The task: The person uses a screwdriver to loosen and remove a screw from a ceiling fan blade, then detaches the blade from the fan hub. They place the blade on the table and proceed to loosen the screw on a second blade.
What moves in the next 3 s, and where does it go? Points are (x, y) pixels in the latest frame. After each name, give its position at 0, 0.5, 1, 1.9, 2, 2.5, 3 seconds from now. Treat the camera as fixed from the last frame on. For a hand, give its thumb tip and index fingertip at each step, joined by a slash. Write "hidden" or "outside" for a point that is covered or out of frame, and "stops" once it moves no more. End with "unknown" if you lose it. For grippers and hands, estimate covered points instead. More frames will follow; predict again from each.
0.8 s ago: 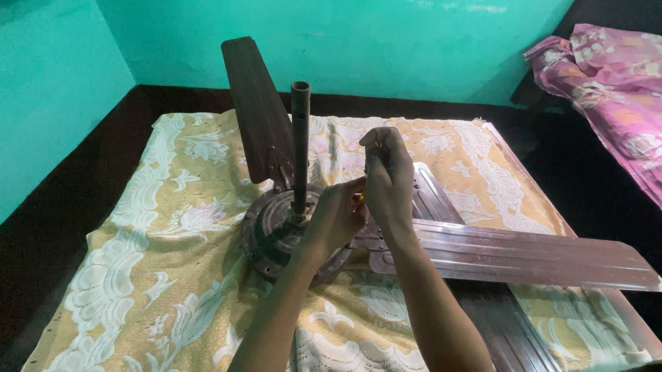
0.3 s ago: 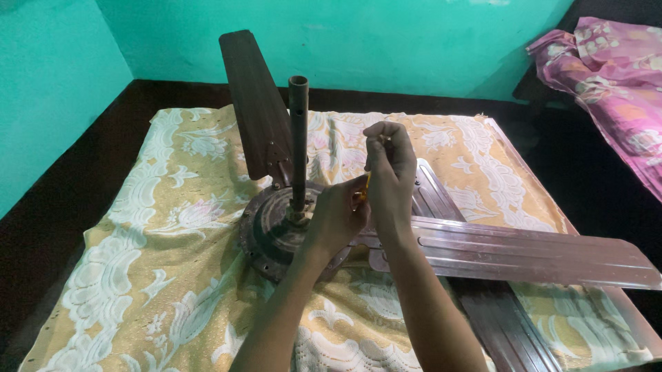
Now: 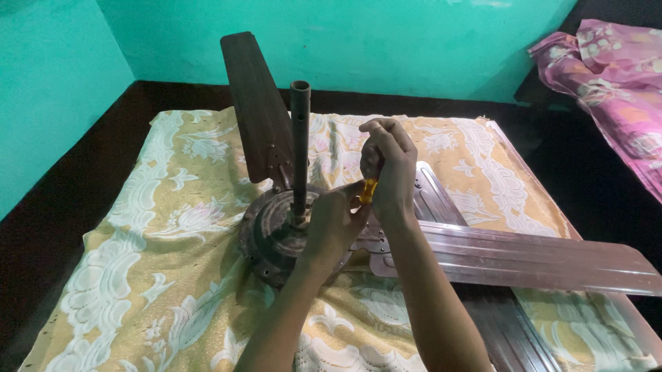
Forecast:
left hand: (370, 201)/(369, 181) (369, 196)/(378, 172) (370, 193)/(378, 168) (374, 192)/(375, 166) (373, 194)/(375, 167) (372, 193)/(374, 172) (373, 201)/(372, 184)
right hand: (373, 130)/(369, 130) (376, 142)/(383, 127) (376, 142)/(380, 129) (370, 141)/(376, 130) (370, 141)/(376, 129) (369, 143)/(376, 133) (383, 136)/(378, 147)

